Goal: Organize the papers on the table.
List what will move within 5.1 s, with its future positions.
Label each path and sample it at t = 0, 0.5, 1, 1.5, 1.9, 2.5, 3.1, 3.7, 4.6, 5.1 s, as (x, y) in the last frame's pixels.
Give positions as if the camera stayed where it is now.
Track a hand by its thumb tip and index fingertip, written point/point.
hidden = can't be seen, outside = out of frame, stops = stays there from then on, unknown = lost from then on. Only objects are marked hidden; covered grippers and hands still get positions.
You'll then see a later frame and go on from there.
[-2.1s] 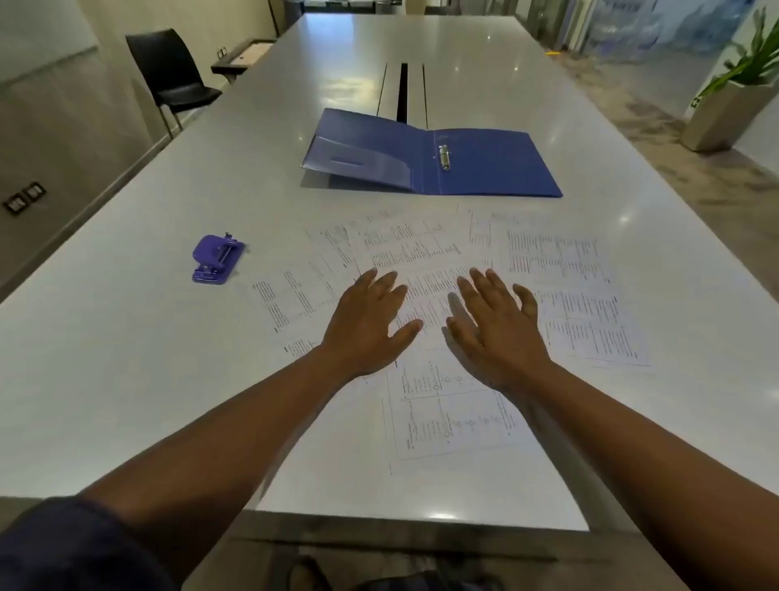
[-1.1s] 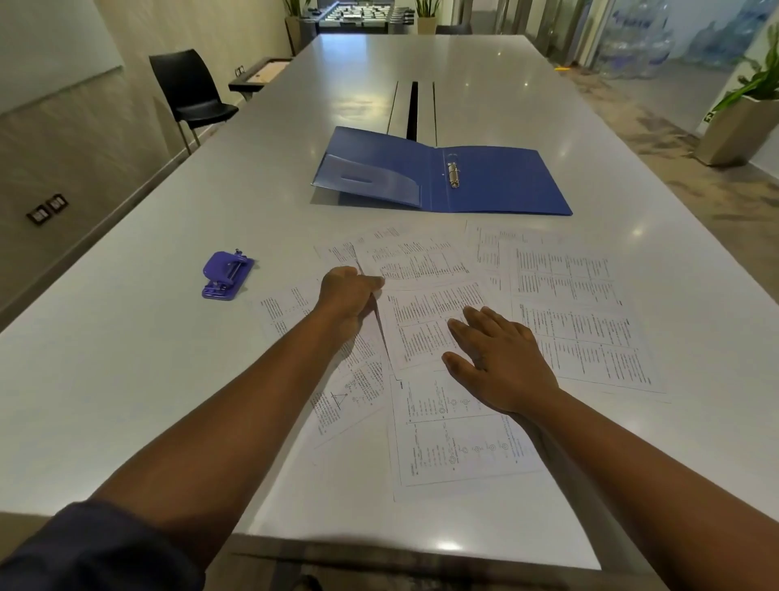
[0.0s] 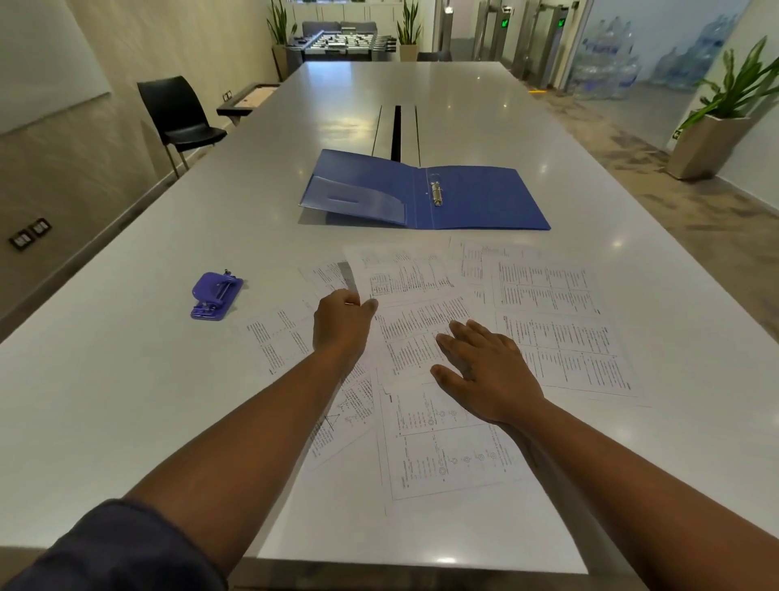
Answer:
printed paper sheet: (420, 306) (412, 292) (422, 269) (432, 272) (444, 300) (444, 325) (445, 325) (444, 327) (430, 310) (412, 293)
printed paper sheet: (554, 317) (554, 317) (554, 317) (554, 317) (554, 317) (554, 317) (579, 322) (588, 327) (598, 311) (558, 269)
left hand: (375, 300)/(369, 307) (366, 294)/(368, 299) (351, 260)/(365, 261) (370, 259)/(374, 273) (399, 286)/(386, 268) (398, 311)/(397, 298) (400, 314)/(398, 302) (399, 315)/(397, 303) (372, 289)/(383, 300) (368, 274)/(378, 288)
right hand: (438, 364)/(441, 330) (449, 350)/(454, 323) (499, 268)/(479, 278) (503, 269)/(499, 284) (511, 299)/(509, 304) (564, 333)/(608, 336) (575, 351)/(618, 340) (611, 369)/(627, 357) (652, 331)/(645, 334) (607, 291)/(594, 302)

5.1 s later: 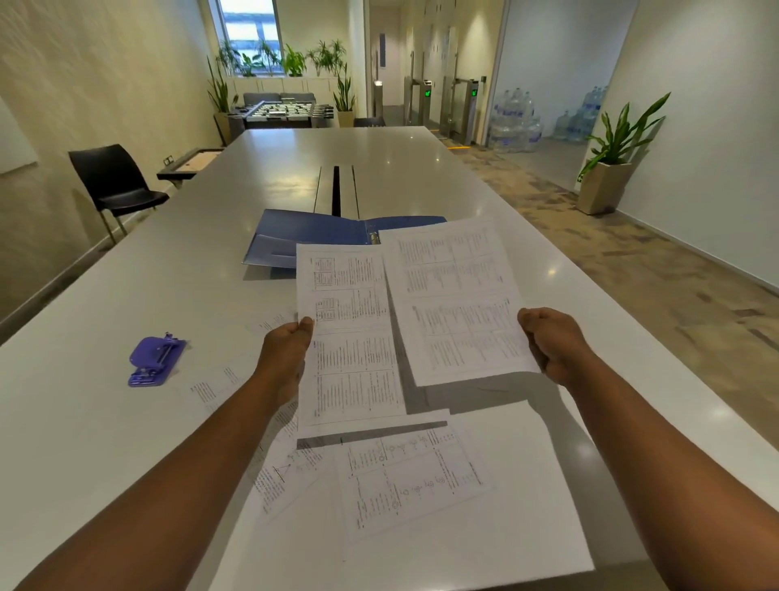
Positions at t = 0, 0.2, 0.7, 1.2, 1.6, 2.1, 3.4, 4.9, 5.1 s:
printed paper sheet: (353, 335) (339, 340) (378, 428) (374, 392) hidden hidden hidden hidden hidden
printed paper sheet: (458, 301) (417, 305) (382, 352) (376, 288) (376, 264) (379, 308) (377, 316) (396, 366) (398, 370)
left hand: (310, 322)/(321, 334) (321, 316)/(335, 324) (325, 305)/(340, 319) (338, 295)/(336, 283) (326, 269)/(327, 259) (328, 280)/(328, 275) (306, 290)/(329, 287) (333, 371)/(329, 348) (342, 393)/(314, 347)
right hand: (520, 315)/(512, 326) (482, 317)/(473, 334) (436, 333)/(433, 313) (438, 293)/(431, 279) (430, 280)/(429, 262) (415, 304)/(416, 285) (434, 321)/(426, 308) (442, 354)/(442, 352) (440, 364)/(441, 362)

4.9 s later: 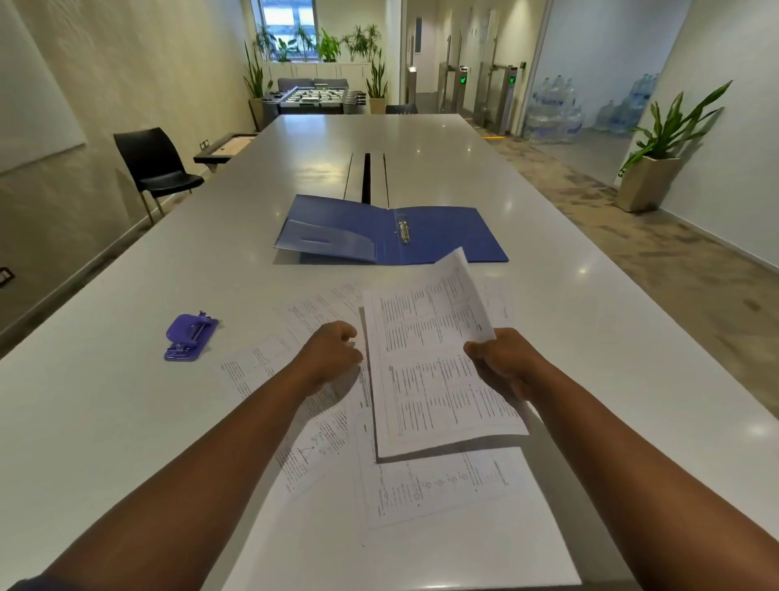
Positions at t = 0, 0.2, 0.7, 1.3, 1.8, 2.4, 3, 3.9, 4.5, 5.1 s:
printed paper sheet: (438, 358) (438, 364) (435, 368) (436, 360) (444, 353) (441, 349) (462, 329) hidden hidden hidden
printed paper sheet: (432, 478) (432, 478) (422, 484) (364, 421) (359, 367) (333, 309) (355, 320) (399, 319) (411, 289) (413, 284)
left hand: (359, 359)/(356, 335) (367, 381)/(341, 333) (346, 350)/(344, 342) (361, 348)/(360, 346) (342, 279)/(343, 283) (328, 204)/(324, 210) (318, 228)/(323, 234) (336, 257)/(344, 264) (357, 261)/(360, 253) (366, 282)/(365, 274)
right hand: (471, 348)/(470, 346) (468, 359)/(468, 356) (464, 363)/(465, 357) (467, 359)/(468, 354) (471, 357)/(471, 352) (471, 353)/(469, 346) (451, 341)/(444, 336) (438, 309)/(433, 303) (443, 297)/(441, 282) (454, 289)/(449, 280)

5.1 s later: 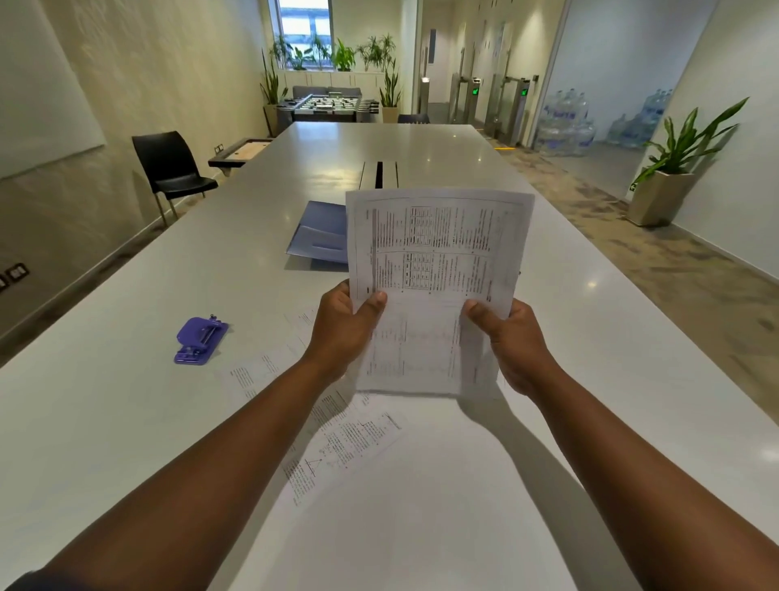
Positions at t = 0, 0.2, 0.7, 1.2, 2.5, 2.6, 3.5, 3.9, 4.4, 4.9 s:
printed paper sheet: (427, 296) (431, 309) (472, 341) (503, 344) (514, 348) (510, 347) (500, 321) (512, 295) (492, 336) hidden
printed paper sheet: (513, 319) (513, 319) (513, 319) (513, 319) (483, 304) (474, 302) (441, 230) (423, 271) (418, 292) (428, 258)
left hand: (379, 292)/(379, 284) (386, 297)/(382, 290) (400, 323)/(404, 329) (420, 319)/(417, 322) (474, 308)/(471, 316) (474, 307)/(466, 312) (415, 213)/(423, 201) (374, 264)/(378, 254) (374, 293)/(376, 287) (371, 255)/(367, 242)
right hand: (468, 302)/(463, 293) (475, 298)/(468, 297) (512, 336)/(511, 335) (543, 340)/(547, 344) (541, 345)/(542, 347) (542, 346)/(543, 350) (529, 317)/(526, 315) (499, 306)/(489, 295) (490, 275)/(458, 281) (464, 280)/(462, 256)

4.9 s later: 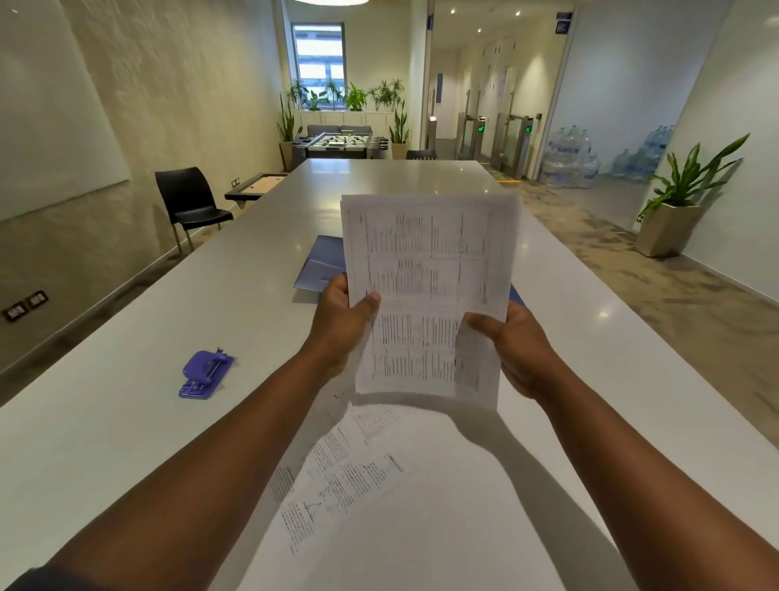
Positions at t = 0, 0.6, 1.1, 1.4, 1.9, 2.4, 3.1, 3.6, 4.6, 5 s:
printed paper sheet: (426, 305) (428, 326) (423, 343) (430, 357) (403, 368) (405, 377) (435, 352) (487, 303) hidden hidden
printed paper sheet: (371, 420) (371, 420) (371, 420) (371, 420) (319, 361) (323, 347) (326, 281) (354, 266) (394, 298) (405, 308)
left hand: (375, 293)/(371, 280) (382, 313)/(384, 306) (378, 331)/(380, 326) (346, 363)/(345, 345) (328, 357)/(292, 338) (315, 342)/(312, 341) (331, 268)/(334, 258) (342, 222)/(341, 219) (356, 257)/(354, 254) (360, 260)/(363, 263)
right hand: (467, 319)/(464, 295) (453, 351)/(451, 326) (461, 327)/(460, 327) (462, 345)/(464, 344) (430, 354)/(433, 355) (429, 363)/(433, 366) (463, 343)/(468, 342) (464, 319)/(466, 321) (444, 320)/(442, 299) (457, 328)/(450, 306)

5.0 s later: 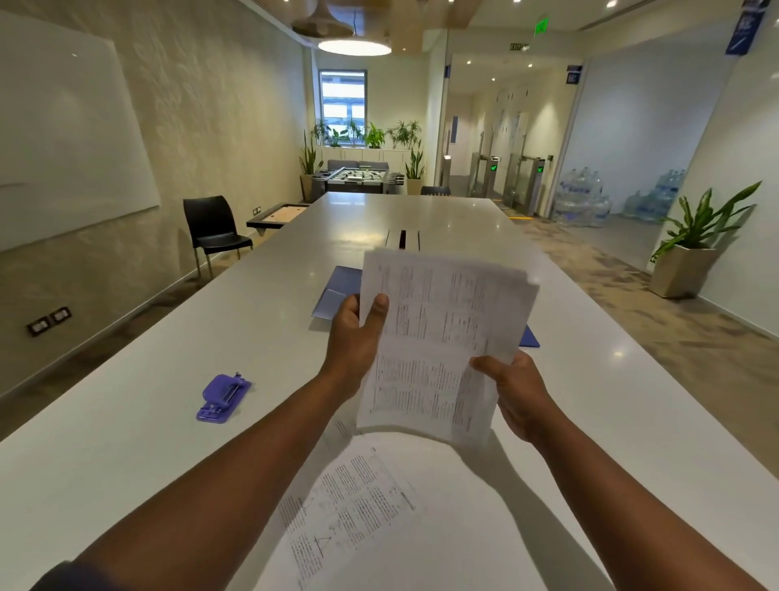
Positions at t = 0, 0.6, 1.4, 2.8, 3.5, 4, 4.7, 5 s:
printed paper sheet: (436, 350) (438, 361) (449, 357) (393, 439) (393, 443) (400, 436) (432, 412) (454, 396)
printed paper sheet with triangle diagrams: (338, 490) (338, 490) (338, 490) (302, 490) (304, 480) (309, 469) (319, 358) (342, 385)
left hand: (382, 296)/(384, 297) (385, 319)/(400, 325) (406, 355)/(407, 346) (306, 457)/(266, 413) (302, 429)/(261, 378) (306, 432)/(307, 421) (318, 299)/(313, 294) (332, 322)/(327, 318)
right hand: (472, 365)/(466, 343) (468, 382)/(465, 361) (466, 380)/(467, 359) (424, 441)/(419, 433) (420, 446)/(420, 435) (430, 447)/(425, 433) (452, 417)/(450, 412) (444, 407)/(436, 400)

